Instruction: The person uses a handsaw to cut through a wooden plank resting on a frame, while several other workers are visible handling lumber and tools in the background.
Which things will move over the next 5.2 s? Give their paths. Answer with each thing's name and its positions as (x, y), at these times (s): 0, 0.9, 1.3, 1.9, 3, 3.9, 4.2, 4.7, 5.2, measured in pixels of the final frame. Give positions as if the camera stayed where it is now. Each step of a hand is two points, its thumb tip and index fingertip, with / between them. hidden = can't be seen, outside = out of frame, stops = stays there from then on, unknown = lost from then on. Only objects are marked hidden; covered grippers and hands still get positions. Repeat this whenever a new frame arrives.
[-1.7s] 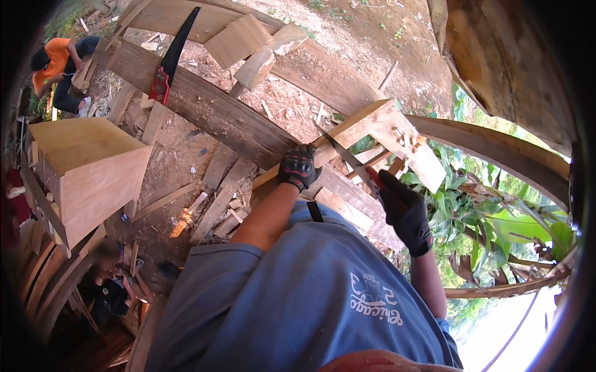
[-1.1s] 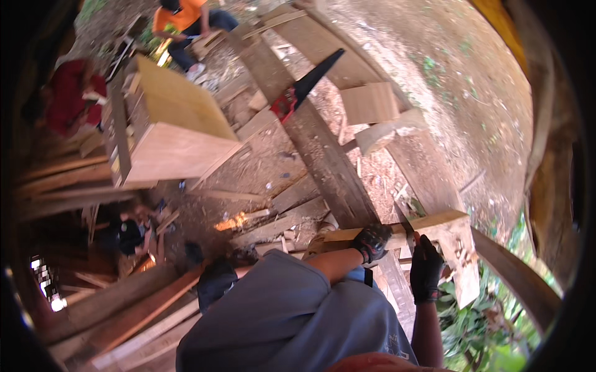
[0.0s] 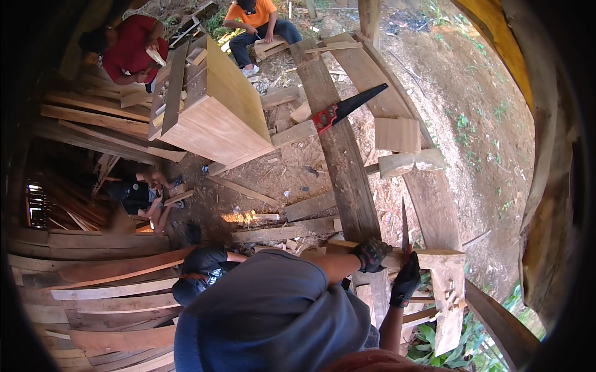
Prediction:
red-handled handsaw with steel blade: (406, 234) (407, 239) (408, 264) (415, 273) (413, 247) (407, 241) (407, 242) (409, 244) (405, 237)
right hand: (411, 261)/(414, 253) (414, 241)/(415, 245) (409, 296)/(418, 284) (421, 293)/(426, 285) (418, 255)/(419, 253) (414, 244)/(415, 246) (413, 258)/(415, 250) (402, 272)/(413, 262) (411, 247)/(414, 242)

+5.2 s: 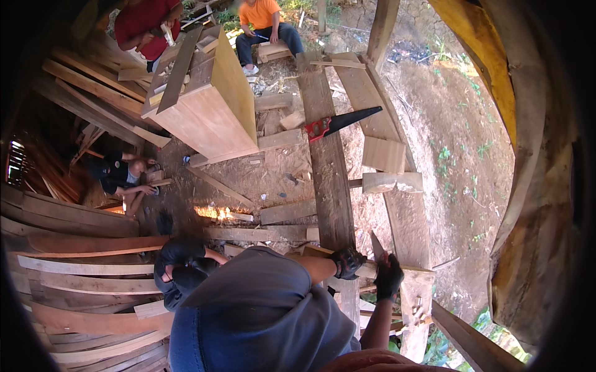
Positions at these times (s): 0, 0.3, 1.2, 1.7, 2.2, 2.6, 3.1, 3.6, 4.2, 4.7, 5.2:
red-handled handsaw with steel blade: (379, 249) (376, 250) (383, 281) (382, 265) (386, 259) (384, 260) (383, 260) (380, 259) (379, 258) (380, 254) (377, 241)
right hand: (384, 259)/(387, 255) (386, 252)/(388, 251) (392, 304)/(395, 294) (391, 277)/(390, 275) (388, 277)/(391, 270) (386, 280)/(390, 274) (380, 283)/(385, 274) (386, 267)/(388, 264) (385, 280)/(390, 272) (391, 255)/(392, 255) (384, 248)/(387, 245)

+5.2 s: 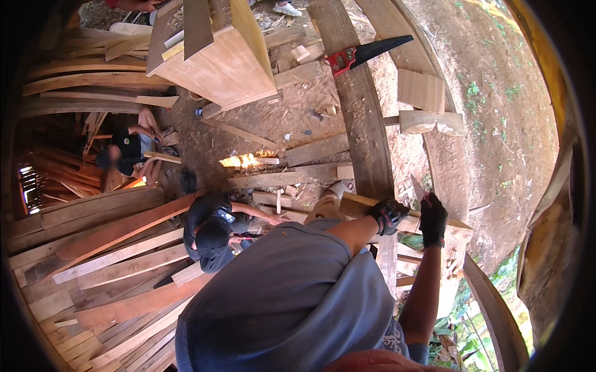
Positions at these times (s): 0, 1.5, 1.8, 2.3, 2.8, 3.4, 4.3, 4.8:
red-handled handsaw with steel blade: (420, 191) (435, 208) (432, 204) (424, 208) (420, 205) (419, 202) (424, 235) (434, 229)
right hand: (427, 200)/(430, 196) (436, 226)/(436, 219) (434, 222)/(435, 215) (426, 213)/(429, 206) (427, 222)/(428, 217) (431, 195)/(430, 194) (419, 277)/(429, 267) (436, 252)/(438, 244)

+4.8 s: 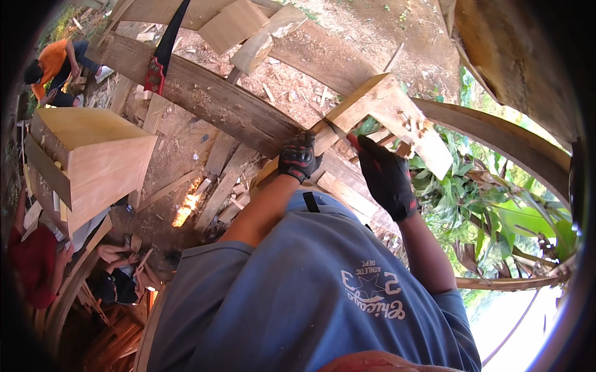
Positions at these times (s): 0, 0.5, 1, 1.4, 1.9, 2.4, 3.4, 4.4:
red-handled handsaw with steel blade: (341, 133) (319, 112) (321, 111) (323, 112) (338, 133) (362, 148) (327, 117) (323, 119)
right hand: (363, 152)/(360, 140) (327, 117)/(325, 114) (345, 138)/(343, 127) (346, 138)/(346, 125) (368, 144)/(364, 129) (396, 175)/(393, 157) (340, 132)/(334, 124) (351, 141)/(350, 131)

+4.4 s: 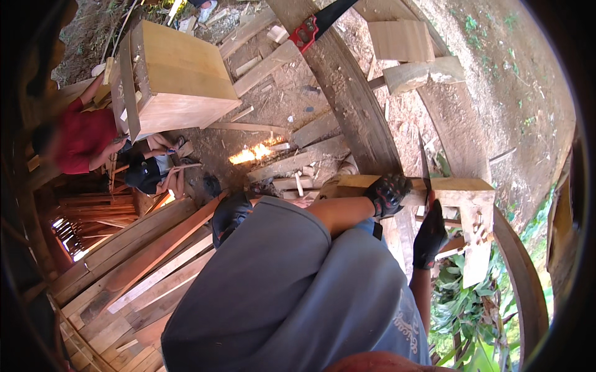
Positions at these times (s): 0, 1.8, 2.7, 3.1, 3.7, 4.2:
red-handled handsaw with steel blade: (426, 177) (428, 172) (425, 168) (431, 174) (425, 213) (431, 265)
right hand: (434, 212)/(438, 203) (433, 207)/(437, 195) (436, 154)/(438, 153) (430, 210)/(441, 196) (427, 252)/(442, 234) (424, 314)/(438, 302)

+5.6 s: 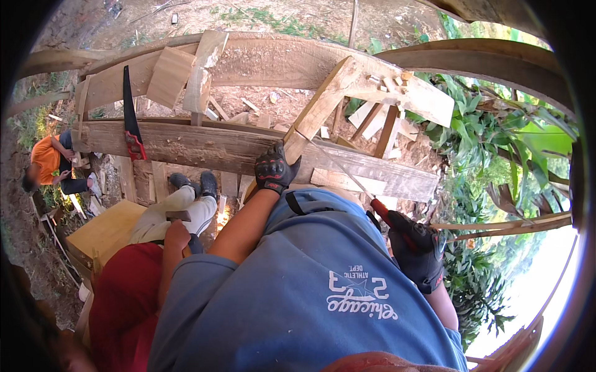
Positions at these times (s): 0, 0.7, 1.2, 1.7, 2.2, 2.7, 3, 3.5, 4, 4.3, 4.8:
red-handled handsaw with steel blade: (359, 184) (376, 196) (375, 206) (380, 209) (380, 215) (375, 220) (379, 227) (379, 223) stops
thick pale wooden plank: (298, 137) (291, 129) (288, 125) (290, 126) (291, 122) (290, 122) stops
left hand: (298, 159)/(279, 143) (292, 153)/(268, 138) (287, 152)/(264, 131) (284, 150)/(265, 129) (283, 148)/(265, 128) (282, 148)/(263, 128) stops
right hand: (395, 232)/(389, 212) (393, 231)/(392, 213) (380, 245)/(383, 224) (392, 242)/(393, 220) (388, 257)/(391, 241) (384, 262)/(386, 244) (386, 261)/(389, 243) (383, 261)/(387, 242) (384, 258)/(388, 240) (383, 258)/(389, 240) (380, 260)/(384, 241)

